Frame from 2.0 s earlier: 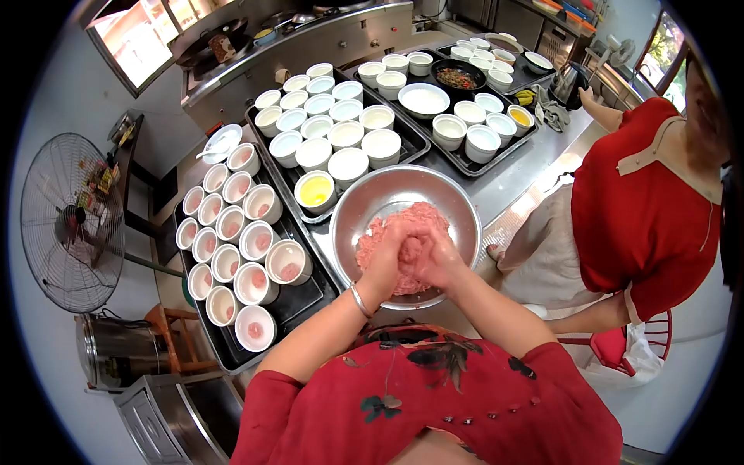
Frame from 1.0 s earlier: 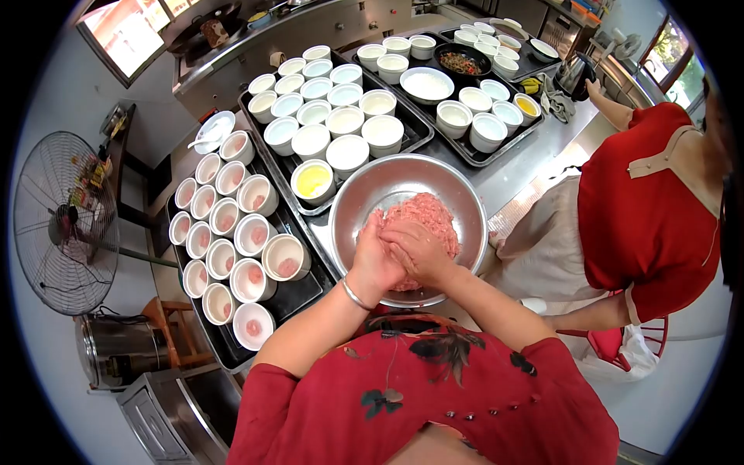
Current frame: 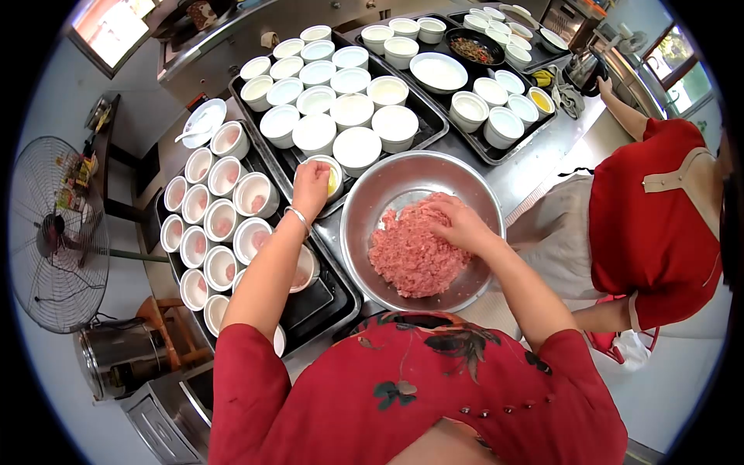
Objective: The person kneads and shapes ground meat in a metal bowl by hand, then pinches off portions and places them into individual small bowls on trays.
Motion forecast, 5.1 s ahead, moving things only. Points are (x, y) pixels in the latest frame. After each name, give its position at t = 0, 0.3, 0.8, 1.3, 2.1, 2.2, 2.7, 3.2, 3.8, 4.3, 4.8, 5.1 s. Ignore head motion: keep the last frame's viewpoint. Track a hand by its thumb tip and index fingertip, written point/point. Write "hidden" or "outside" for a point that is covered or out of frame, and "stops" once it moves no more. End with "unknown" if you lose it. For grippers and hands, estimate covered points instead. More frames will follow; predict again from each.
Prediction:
small ground meat patty: hidden hidden (412, 231) (436, 239) (430, 227) (429, 226) (424, 232) hidden hidden (358, 165) (359, 159) (360, 155)
left hand: (327, 173)/(326, 171) (345, 180)/(341, 170) (402, 204)/(424, 210) (430, 225)/(440, 212) (426, 217)/(427, 200) (430, 219)/(423, 192) (411, 216)/(423, 213) (384, 208)/(373, 180) (310, 169)/(309, 154) (351, 149)/(360, 151) (374, 156)/(377, 150) (379, 184)/(381, 176)
right hand: (433, 224)/(433, 202) (421, 212)/(436, 199) (415, 247)/(413, 221) (448, 208)/(428, 208) (441, 206)/(419, 204) (440, 207)/(422, 202) (449, 211)/(438, 206) (431, 218)/(422, 213) (424, 213)/(420, 208) (402, 159)/(398, 151) (420, 202)/(435, 196) (391, 228)/(398, 219)

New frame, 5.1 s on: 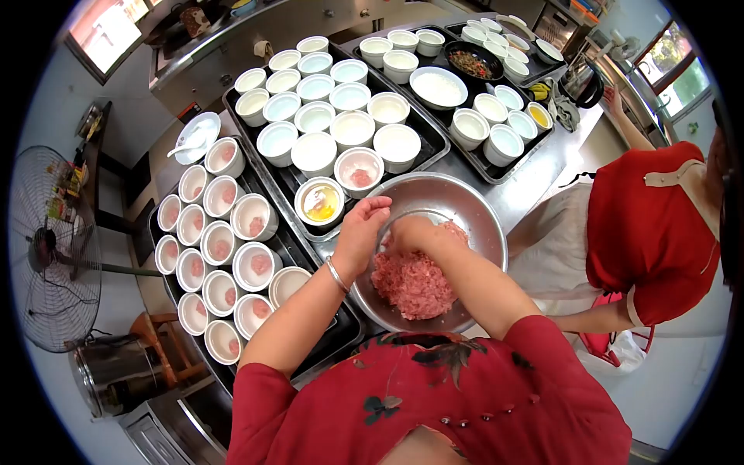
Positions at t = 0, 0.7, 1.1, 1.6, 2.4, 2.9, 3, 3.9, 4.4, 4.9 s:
small ground meat patty: hidden (417, 248) (427, 256) (407, 258) (422, 259) (441, 242) (444, 239) (428, 205) (401, 143) (398, 147)
left hand: (386, 211)/(387, 202) (407, 221)/(428, 226) (423, 249)/(429, 235) (404, 241)/(411, 238) (418, 229)/(438, 229) (454, 251)/(455, 221) (449, 244)/(440, 215) (409, 184)/(428, 192) (407, 148)/(405, 134) (411, 216)/(422, 217)
right hand: (394, 252)/(401, 242) (420, 257)/(417, 238) (427, 268)/(431, 250) (437, 253)/(436, 241) (430, 256)/(427, 230) (455, 223)/(436, 218) (456, 227)/(441, 220) (448, 217)/(445, 200) (449, 239)/(459, 226) (432, 258)/(430, 243)

